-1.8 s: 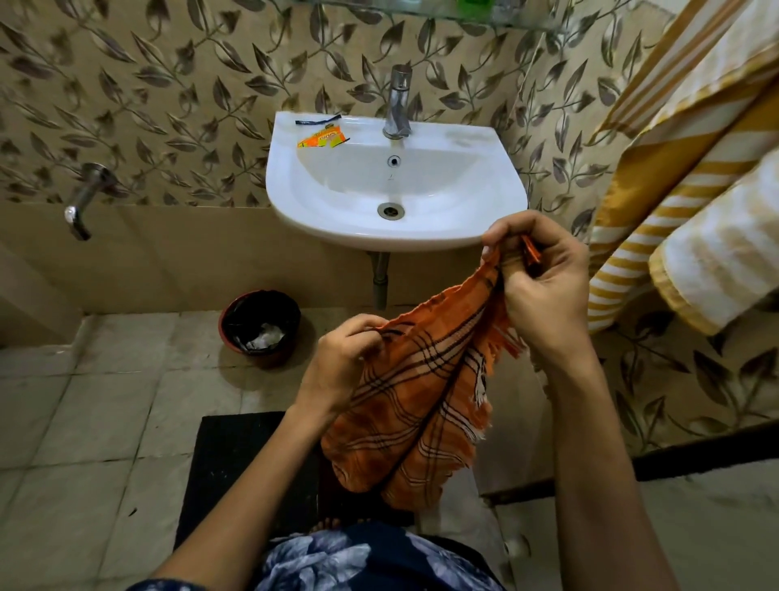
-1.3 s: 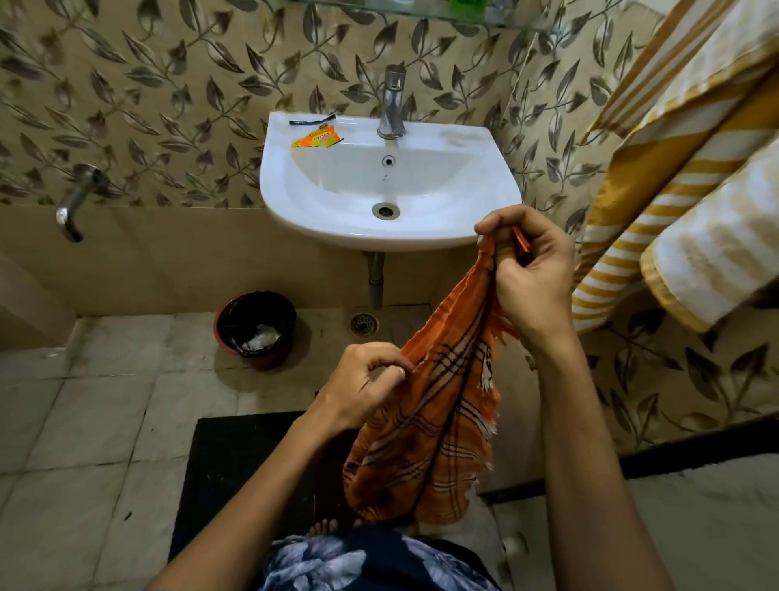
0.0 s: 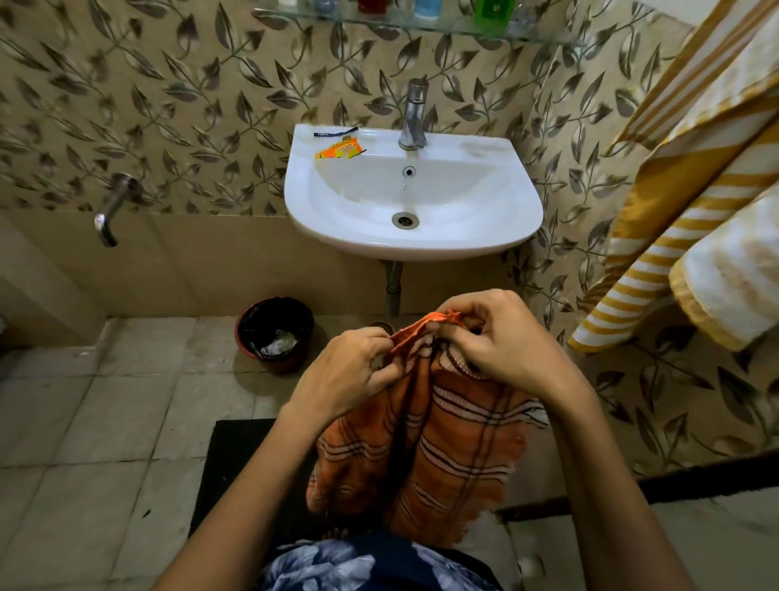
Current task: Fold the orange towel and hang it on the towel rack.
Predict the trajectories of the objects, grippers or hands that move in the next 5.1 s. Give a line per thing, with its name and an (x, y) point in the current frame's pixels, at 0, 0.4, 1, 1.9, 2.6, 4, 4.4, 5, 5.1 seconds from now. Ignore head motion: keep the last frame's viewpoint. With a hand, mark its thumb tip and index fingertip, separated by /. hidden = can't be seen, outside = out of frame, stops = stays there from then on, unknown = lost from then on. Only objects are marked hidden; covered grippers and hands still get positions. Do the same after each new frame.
orange plaid towel: (426, 429) (454, 412) (452, 404) (430, 428) (456, 411) (481, 417) (445, 442) (471, 424) (469, 418)
left hand: (406, 358)/(395, 360) (412, 352)/(400, 356) (422, 347)/(416, 344) (408, 349)/(418, 347) (418, 356)/(421, 355) (435, 339)/(442, 353) (458, 367)/(455, 372) (464, 406)/(412, 397) (461, 396)/(398, 402)
right hand: (428, 320)/(423, 330) (465, 301)/(453, 302) (471, 346)/(485, 309) (446, 320)/(453, 337) (444, 312)/(467, 329) (543, 364)/(552, 336) (442, 377)/(461, 366) (497, 296)/(502, 313) (495, 300)/(502, 319)

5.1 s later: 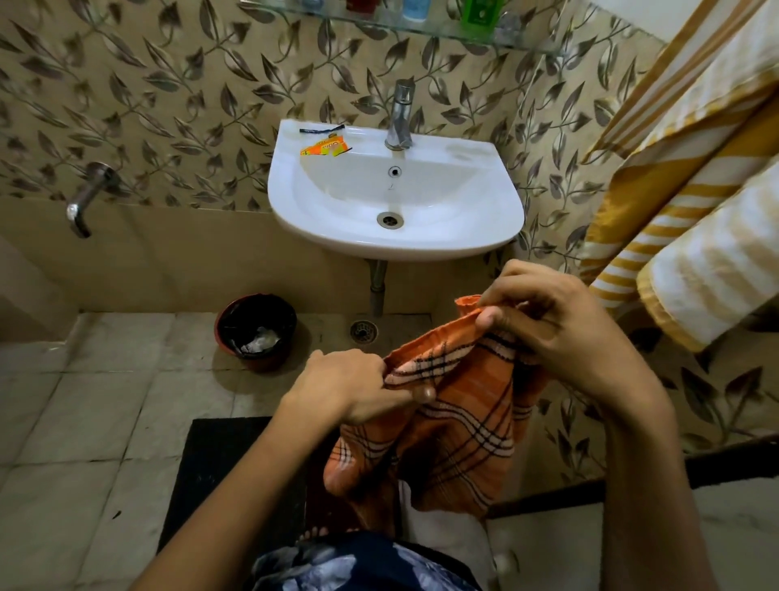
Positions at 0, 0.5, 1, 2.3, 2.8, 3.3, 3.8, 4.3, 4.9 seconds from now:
orange plaid towel: (444, 414) (424, 388) (434, 435) (375, 426) (369, 433) (389, 382) (396, 385) (351, 439) (342, 424)
left hand: (437, 393)/(377, 400) (413, 338)/(392, 303) (420, 369)/(418, 371) (409, 350)/(400, 362) (399, 355)/(383, 369) (365, 365)/(349, 382) (337, 322)/(339, 330) (373, 347)/(373, 341) (348, 363)/(358, 362)
right hand: (470, 299)/(477, 317) (467, 313)/(464, 320) (438, 332)/(436, 339) (402, 359)/(403, 348) (402, 332)/(400, 335) (455, 293)/(450, 298) (483, 323)/(477, 321) (353, 364)/(362, 329) (368, 342)/(381, 314)

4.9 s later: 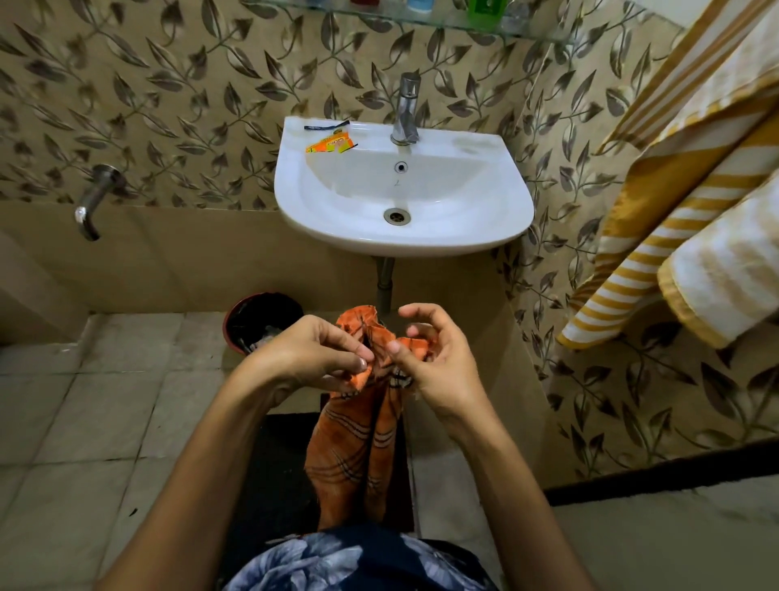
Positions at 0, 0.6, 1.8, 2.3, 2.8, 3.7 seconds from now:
orange plaid towel: (359, 426) (365, 360) (335, 339) (390, 322) (353, 438) (370, 334)
left hand: (363, 364)/(373, 363) (360, 370)/(364, 370) (184, 293)/(195, 283) unknown
right hand: (383, 343)/(396, 315) (341, 422)/(318, 400) (460, 303)/(463, 297) (474, 260)/(467, 253) (360, 390)/(350, 379) (407, 283)/(390, 278)

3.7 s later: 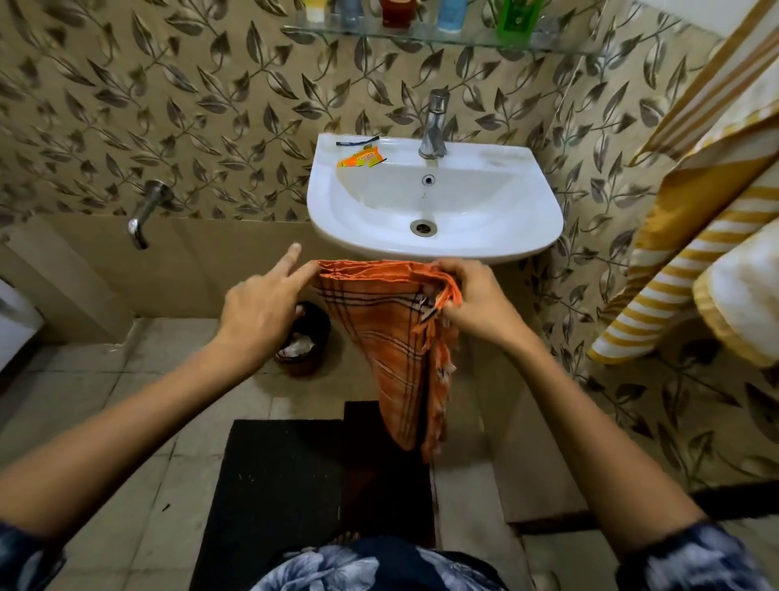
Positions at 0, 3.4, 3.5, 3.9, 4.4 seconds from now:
orange plaid towel: (396, 341) outside outside outside outside
left hand: (302, 311)/(315, 262) outside outside outside outside

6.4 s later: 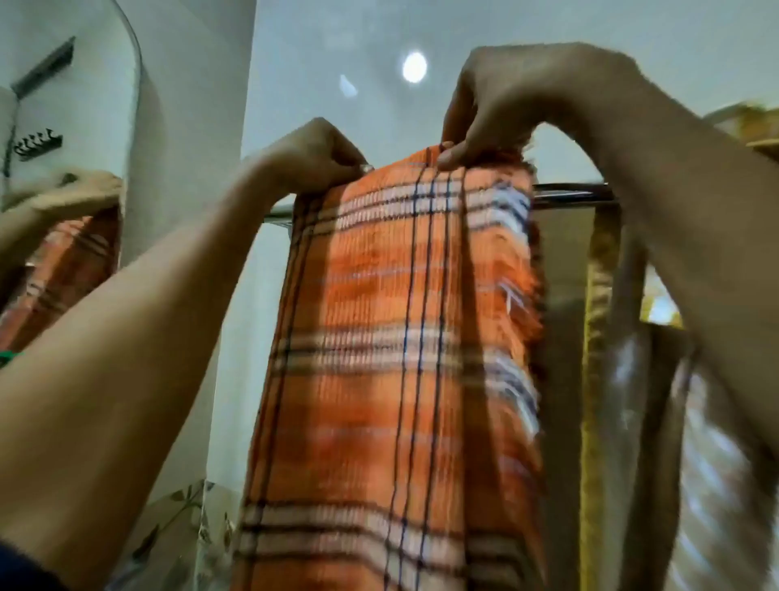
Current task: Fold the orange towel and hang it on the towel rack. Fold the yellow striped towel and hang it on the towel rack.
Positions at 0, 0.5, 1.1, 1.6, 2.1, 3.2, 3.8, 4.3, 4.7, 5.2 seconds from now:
orange plaid towel: (389, 378) (392, 389) (399, 385) (431, 390) stops
yellow and white striped towel: (688, 414) (688, 414) (688, 414) (734, 494) (723, 514) outside hidden hidden hidden hidden
left hand: (368, 171)/(372, 174) (374, 194)/(372, 213) (393, 149)/(387, 149) (543, 159)/(517, 127) (714, 231)/(699, 167) unknown

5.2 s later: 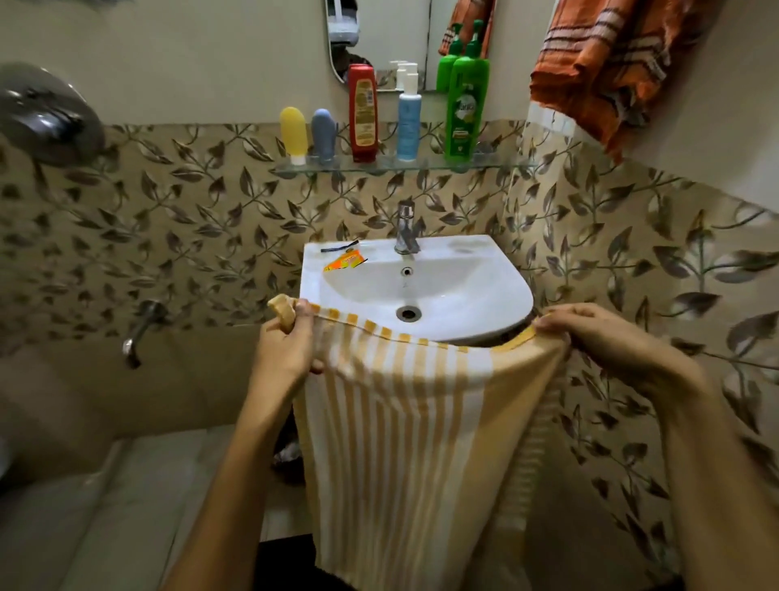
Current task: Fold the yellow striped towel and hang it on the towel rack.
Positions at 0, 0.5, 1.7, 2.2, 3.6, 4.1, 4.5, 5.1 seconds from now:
yellow and white striped towel: (420, 439) (437, 477) (381, 494) (361, 509) (380, 560) (385, 571) (369, 547) (372, 559)
left hand: (299, 294)/(316, 321) (355, 326)/(367, 340) (378, 365)/(365, 397) (372, 420)/(349, 348) (361, 401)/(370, 416) (404, 484)/(407, 451) (374, 412)/(367, 435) (392, 458)/(377, 474)
right hand: (523, 324)/(515, 340) (463, 445)/(475, 462) (414, 413)/(400, 408) (360, 397)/(357, 427) (380, 453)/(402, 482) (381, 443)/(395, 478) (392, 450)/(399, 485) (380, 447)/(391, 480)

